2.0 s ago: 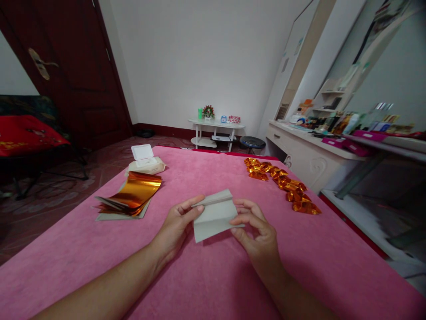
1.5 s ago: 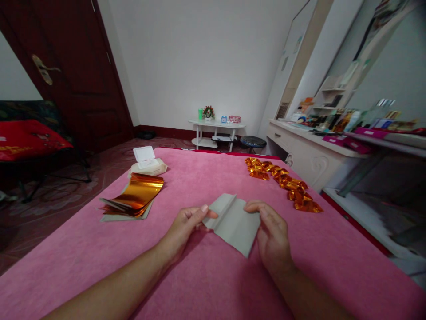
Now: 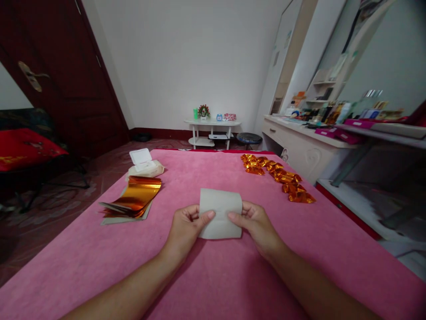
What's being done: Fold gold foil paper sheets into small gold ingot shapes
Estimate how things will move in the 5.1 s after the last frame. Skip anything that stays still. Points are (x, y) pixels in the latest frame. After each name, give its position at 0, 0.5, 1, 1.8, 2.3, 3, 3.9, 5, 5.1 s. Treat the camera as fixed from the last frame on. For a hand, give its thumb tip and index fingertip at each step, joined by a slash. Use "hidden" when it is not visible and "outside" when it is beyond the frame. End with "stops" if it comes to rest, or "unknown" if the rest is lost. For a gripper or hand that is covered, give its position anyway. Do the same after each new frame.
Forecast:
gold foil sheet with pale paper backing: (220, 214) (221, 215) (220, 212) (222, 205) (221, 212) (221, 208) (218, 210) (220, 203) (220, 202)
left hand: (217, 212)/(217, 211) (219, 217)/(216, 207) (207, 212)/(211, 208) (216, 214)/(216, 210) (209, 207)/(219, 212) (214, 212)/(221, 211) (214, 210)/(216, 206) (211, 208)/(203, 189) (210, 207)/(195, 184)
right hand: (230, 216)/(225, 206) (227, 216)/(227, 205) (237, 216)/(228, 214) (228, 216)/(222, 212) (231, 212)/(220, 209) (228, 217)/(224, 211) (232, 208)/(231, 206) (235, 208)/(241, 197) (236, 207)/(242, 191)

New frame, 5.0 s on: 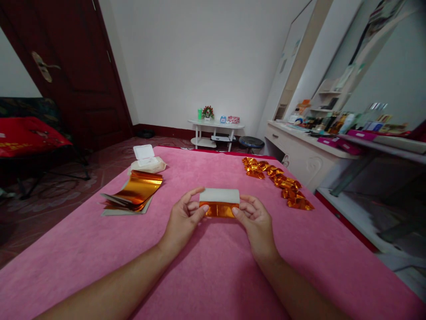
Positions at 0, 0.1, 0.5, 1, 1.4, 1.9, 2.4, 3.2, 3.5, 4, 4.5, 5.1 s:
gold foil sheet with pale paper backing: (220, 203) (220, 202) (220, 203) (219, 209) (217, 207) (217, 207) (217, 211) (206, 220) (206, 221) (207, 220) (206, 218) (209, 221)
left hand: (211, 206)/(203, 188) (210, 206)/(196, 183) (211, 206)/(212, 210) (206, 204)/(206, 199) (198, 210)/(208, 205) (196, 209)/(206, 205) (204, 208)/(208, 205) (197, 214)/(204, 209) (200, 215)/(209, 203) (205, 235)/(211, 232) (204, 238)/(212, 237) (203, 240)/(207, 239)
right hand: (234, 208)/(240, 198) (234, 207)/(242, 193) (235, 207)/(234, 205) (234, 209)/(235, 208) (235, 213)/(232, 207) (236, 211)/(232, 207) (238, 205)/(231, 206) (227, 229)/(216, 220) (217, 233)/(206, 232) (221, 233)/(208, 225) (219, 232)/(207, 230) (217, 231)/(218, 240)

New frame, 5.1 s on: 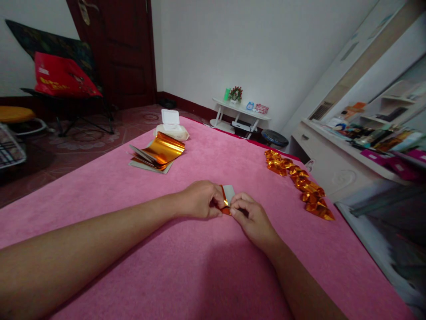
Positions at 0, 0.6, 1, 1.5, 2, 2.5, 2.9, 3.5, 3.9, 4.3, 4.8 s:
gold foil sheet with pale paper backing: (227, 198) (223, 199) (223, 198) (228, 207) (228, 207) (242, 192) (238, 192) (234, 192) (248, 187) (250, 187) (244, 188)
left hand: (219, 213)/(223, 213) (210, 210)/(218, 218) (211, 195)/(217, 198) (225, 184)/(224, 176) (223, 195)/(228, 177) (237, 188)/(239, 186) (234, 184)/(235, 181) (236, 190)/(232, 190) (226, 172)/(224, 160) (234, 187)/(218, 151) (239, 197)/(240, 199)
right hand: (233, 209)/(233, 217) (230, 207)/(233, 212) (229, 207)/(232, 211) (239, 201)/(242, 189) (240, 201)/(246, 185) (269, 194)/(268, 185) (249, 205)/(256, 181) (250, 197)/(243, 198) (261, 193)/(259, 190) (262, 193)/(261, 190) (256, 195)/(253, 191)

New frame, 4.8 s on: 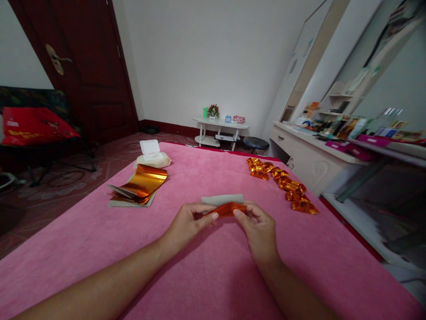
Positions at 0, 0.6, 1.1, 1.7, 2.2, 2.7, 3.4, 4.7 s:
left hand: (220, 215)/(223, 216) (216, 209)/(218, 215) (218, 213)/(214, 216) (210, 202)/(215, 204) (210, 202)/(214, 199) (214, 206)/(215, 203) (214, 206)/(215, 204) (213, 206)/(210, 209)
right hand: (236, 209)/(233, 206) (234, 210)/(232, 213) (235, 209)/(240, 215) (239, 207)/(237, 207) (238, 209)/(233, 213) (242, 206)/(244, 214) stops

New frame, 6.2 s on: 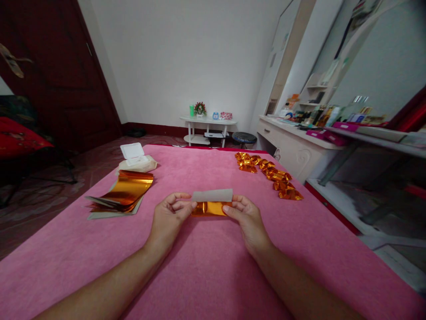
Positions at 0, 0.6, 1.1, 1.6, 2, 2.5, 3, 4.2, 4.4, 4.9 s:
gold foil sheet with pale paper backing: (212, 202) (210, 202) (211, 209) (209, 214) (211, 214) (212, 213) (212, 213) (209, 216) stops
left hand: (197, 204)/(190, 198) (196, 202)/(188, 196) (197, 207)/(193, 198) (193, 211)/(197, 194) (206, 224)/(216, 223) (209, 229)/(217, 226) (212, 228)/(219, 225) (199, 235)/(217, 234) (204, 241)/(218, 234) (207, 230)/(213, 228)
right hand: (225, 206)/(229, 200) (224, 205)/(224, 208) (224, 215)/(229, 221) (223, 221)/(228, 220) (225, 220)/(229, 214) (226, 211)/(227, 209) (233, 222)/(222, 219) (230, 233)/(217, 234) stops

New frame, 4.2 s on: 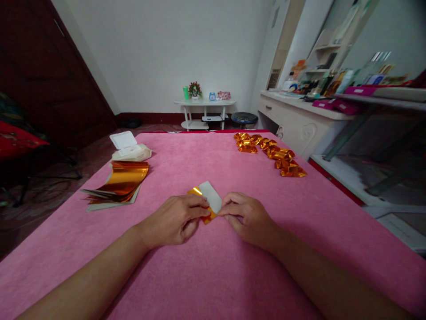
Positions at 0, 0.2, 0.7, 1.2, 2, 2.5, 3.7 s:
left hand: (198, 218)/(217, 216) (203, 224)/(217, 216) (206, 213)/(212, 211) (204, 218)/(215, 216) (206, 217)/(208, 206) (205, 216)/(206, 202) (209, 220)/(215, 215)
right hand: (230, 214)/(216, 216) (229, 215)/(216, 217) (227, 215)/(218, 216) (225, 215)/(215, 216) (222, 222)/(217, 226) (222, 220)/(216, 226) (227, 214)/(215, 214)

